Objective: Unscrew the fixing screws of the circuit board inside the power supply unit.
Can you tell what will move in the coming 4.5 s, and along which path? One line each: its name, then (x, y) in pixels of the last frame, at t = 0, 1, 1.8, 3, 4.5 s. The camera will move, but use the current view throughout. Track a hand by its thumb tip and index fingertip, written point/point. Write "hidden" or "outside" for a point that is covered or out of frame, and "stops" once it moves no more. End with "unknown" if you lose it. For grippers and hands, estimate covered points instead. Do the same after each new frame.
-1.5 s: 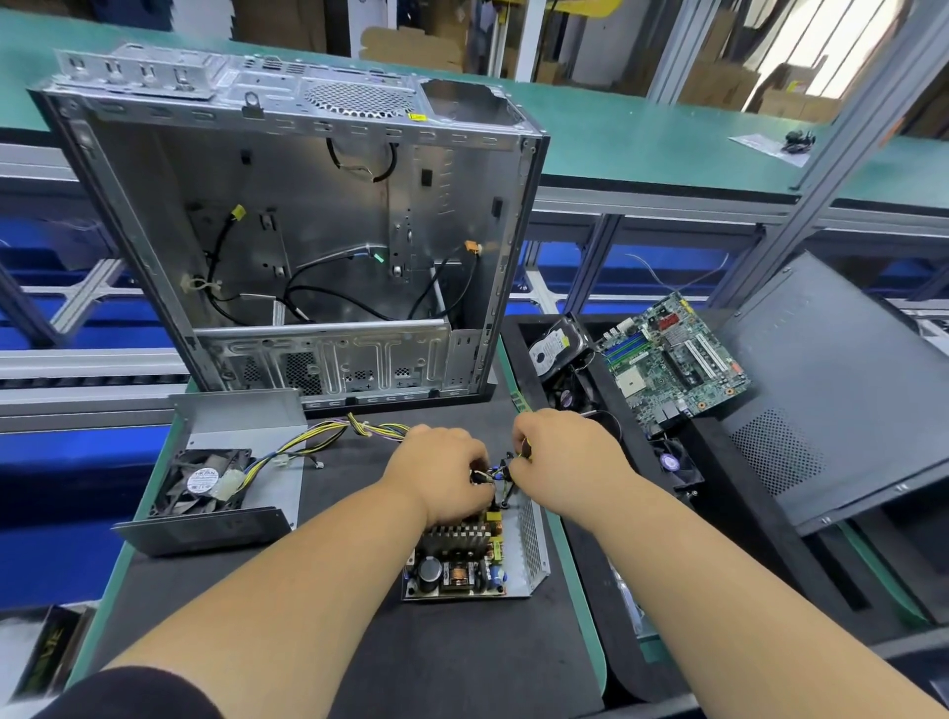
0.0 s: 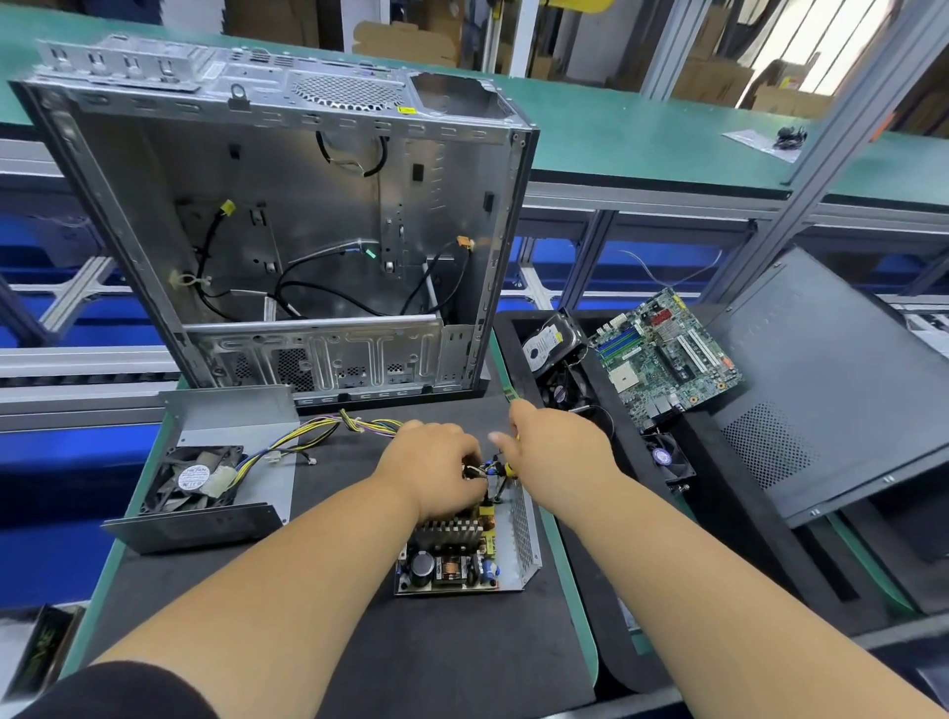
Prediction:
yellow and black screwdriver: (510, 465) (514, 455) (511, 458) (545, 434) (610, 422)
left hand: (483, 477)/(477, 463) (483, 477)/(478, 462) (483, 477)/(478, 462) (489, 482)/(493, 462) (505, 472)/(505, 478)
right hand: (492, 426)/(520, 426) (516, 451)/(512, 436) (494, 435)/(520, 433) (550, 421)/(552, 423) (619, 413)/(622, 415)

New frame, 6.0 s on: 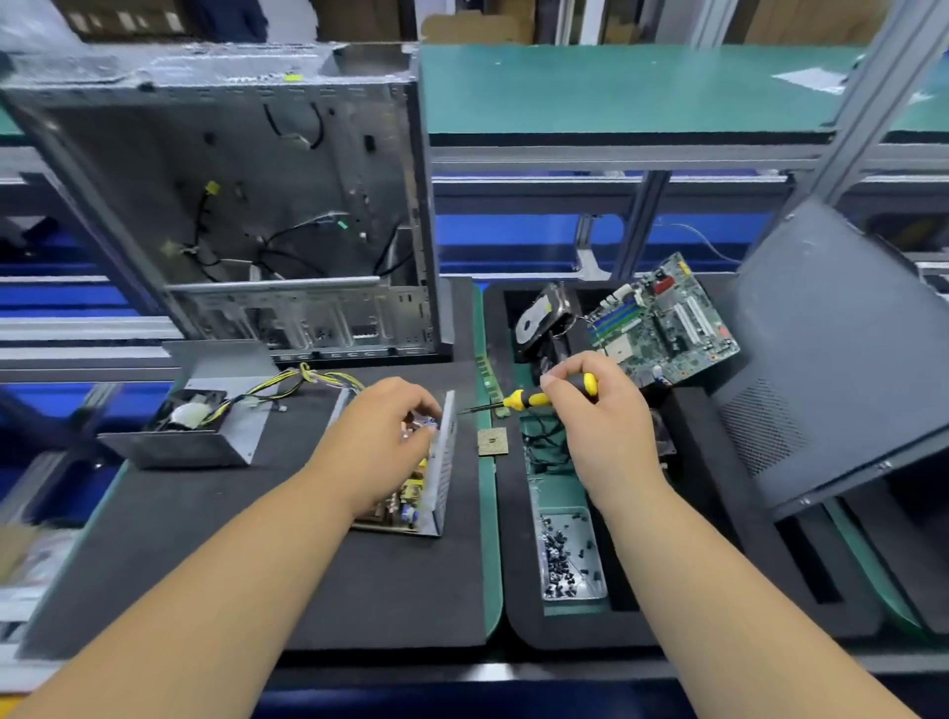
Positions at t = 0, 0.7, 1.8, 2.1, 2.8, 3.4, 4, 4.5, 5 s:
yellow and black screwdriver: (531, 399) (421, 489) (406, 502) (399, 508) (396, 489) (399, 489) (396, 493) (403, 491) (405, 490)
left hand: (428, 426)/(439, 417) (393, 539)/(409, 470) (405, 528)/(410, 489) stops
right hand: (545, 377)/(548, 388) (424, 465)/(431, 476) (409, 480)/(410, 485) (397, 495)/(397, 495) (394, 468)/(401, 460) (391, 457)/(414, 458) (399, 468)/(407, 460) (398, 460)/(416, 460) (395, 453)/(421, 466)

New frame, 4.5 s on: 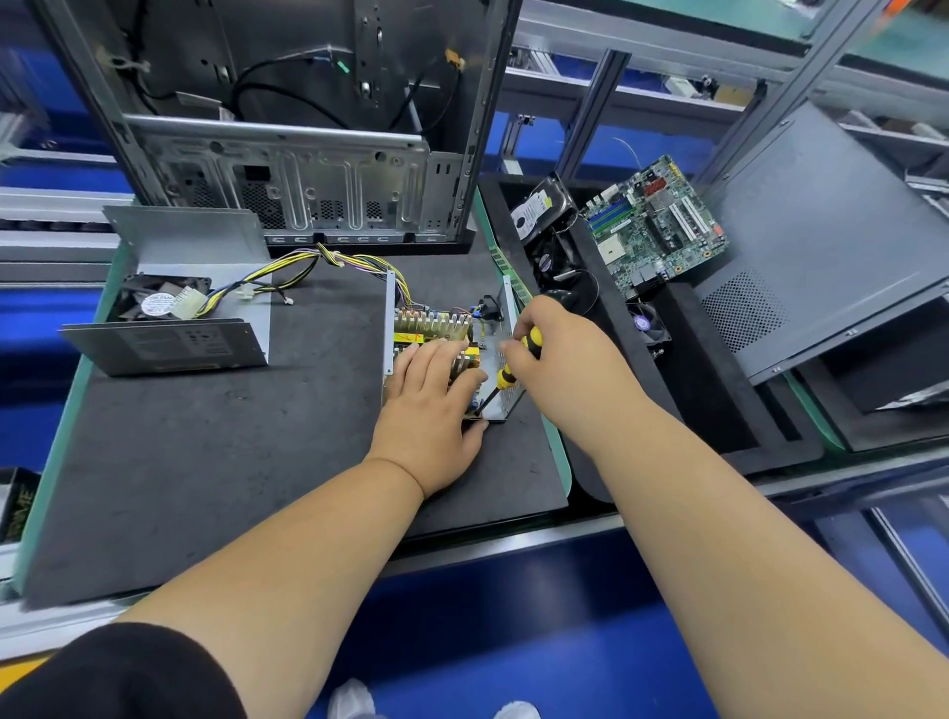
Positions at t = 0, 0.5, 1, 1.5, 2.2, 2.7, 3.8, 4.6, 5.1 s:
right hand: (505, 337)/(522, 337) (502, 331)/(522, 345) (507, 349)/(522, 342) (514, 346)/(522, 336) (516, 353)/(522, 340) (509, 339)/(527, 333) (507, 338)/(520, 342) (520, 345)/(530, 335) (507, 335)/(523, 339)

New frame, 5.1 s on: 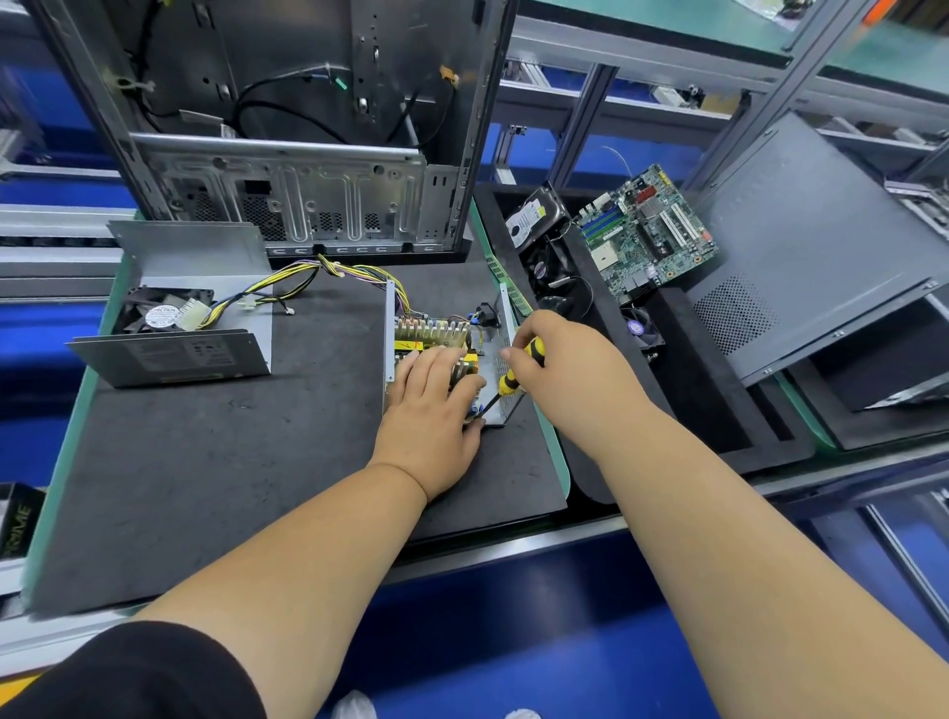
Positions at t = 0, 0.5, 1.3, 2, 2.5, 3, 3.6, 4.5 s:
yellow and black screwdriver: (515, 377) (512, 380) (512, 381) (514, 376) (518, 366) (520, 369) (534, 367) (642, 276)
left hand: (469, 420)/(468, 387) (471, 419)/(470, 384) (474, 421)/(470, 386) (484, 430)/(473, 384) (476, 430)/(475, 386) (480, 425)/(481, 376) (484, 419)/(486, 376) (535, 324)/(547, 322)
right hand: (506, 342)/(521, 346) (498, 343)/(523, 350) (510, 352)/(520, 347) (512, 354)/(514, 345) (503, 355)/(511, 340) (506, 353)/(514, 339) (532, 358)/(534, 346) (659, 259)/(672, 259)

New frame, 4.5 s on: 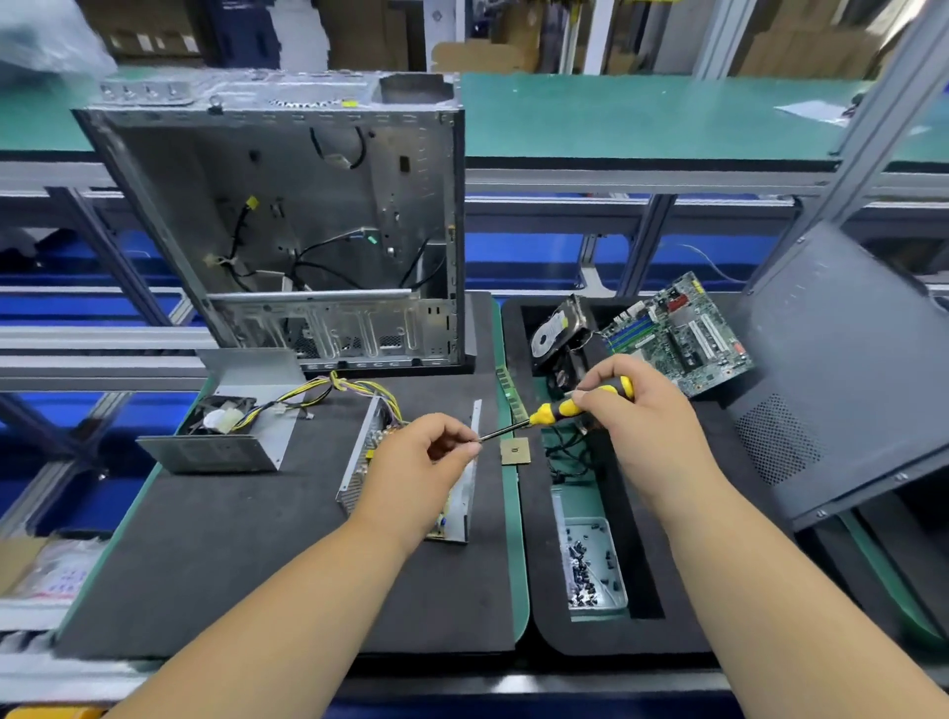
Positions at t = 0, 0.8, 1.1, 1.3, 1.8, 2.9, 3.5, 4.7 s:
yellow and black screwdriver: (556, 411) (671, 408) (585, 378) (526, 369) (432, 402) (351, 486) stops
left hand: (470, 448)/(474, 448) (596, 478)/(605, 474) (486, 427)/(498, 422) (416, 420)/(426, 409) (344, 435)/(354, 429) (356, 531)/(350, 498) stops
right hand: (576, 393)/(583, 395) (688, 398)/(691, 395) (600, 363)/(610, 368) (538, 354)/(548, 359) (435, 377)/(448, 387) (337, 478)/(354, 469) (337, 481)/(347, 471) (327, 468)/(352, 455)

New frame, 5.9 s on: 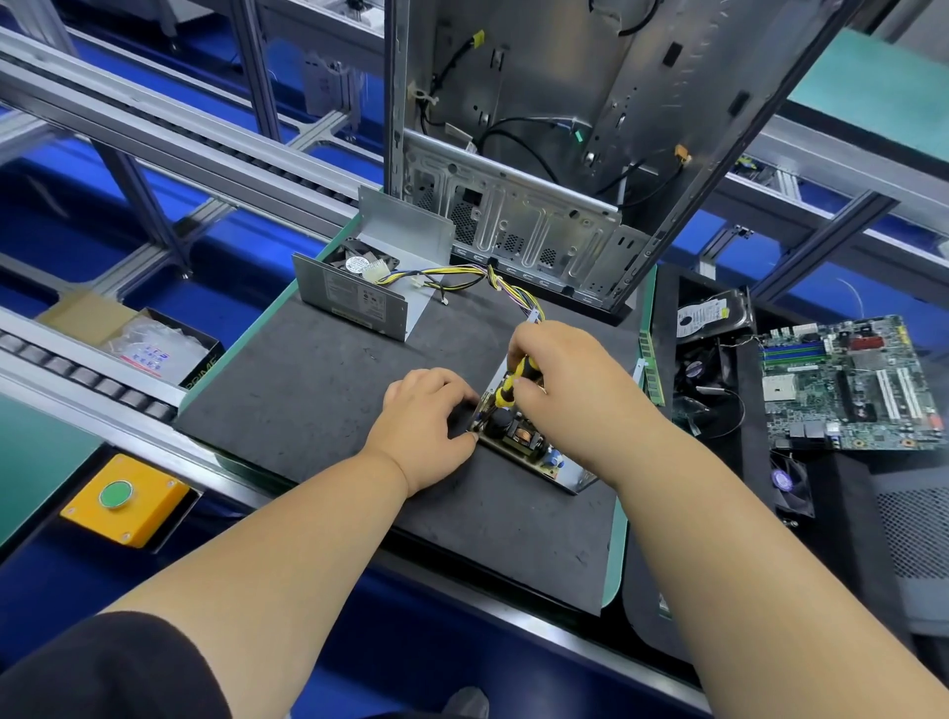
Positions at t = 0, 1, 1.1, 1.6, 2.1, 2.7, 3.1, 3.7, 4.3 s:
right hand: (521, 373)/(516, 368) (488, 364)/(522, 373) (494, 359)/(515, 366) (499, 373)/(520, 370) (522, 382)/(515, 372) (518, 381)/(517, 363) (514, 373)/(520, 360) (501, 377)/(511, 360) (517, 374)/(521, 360)

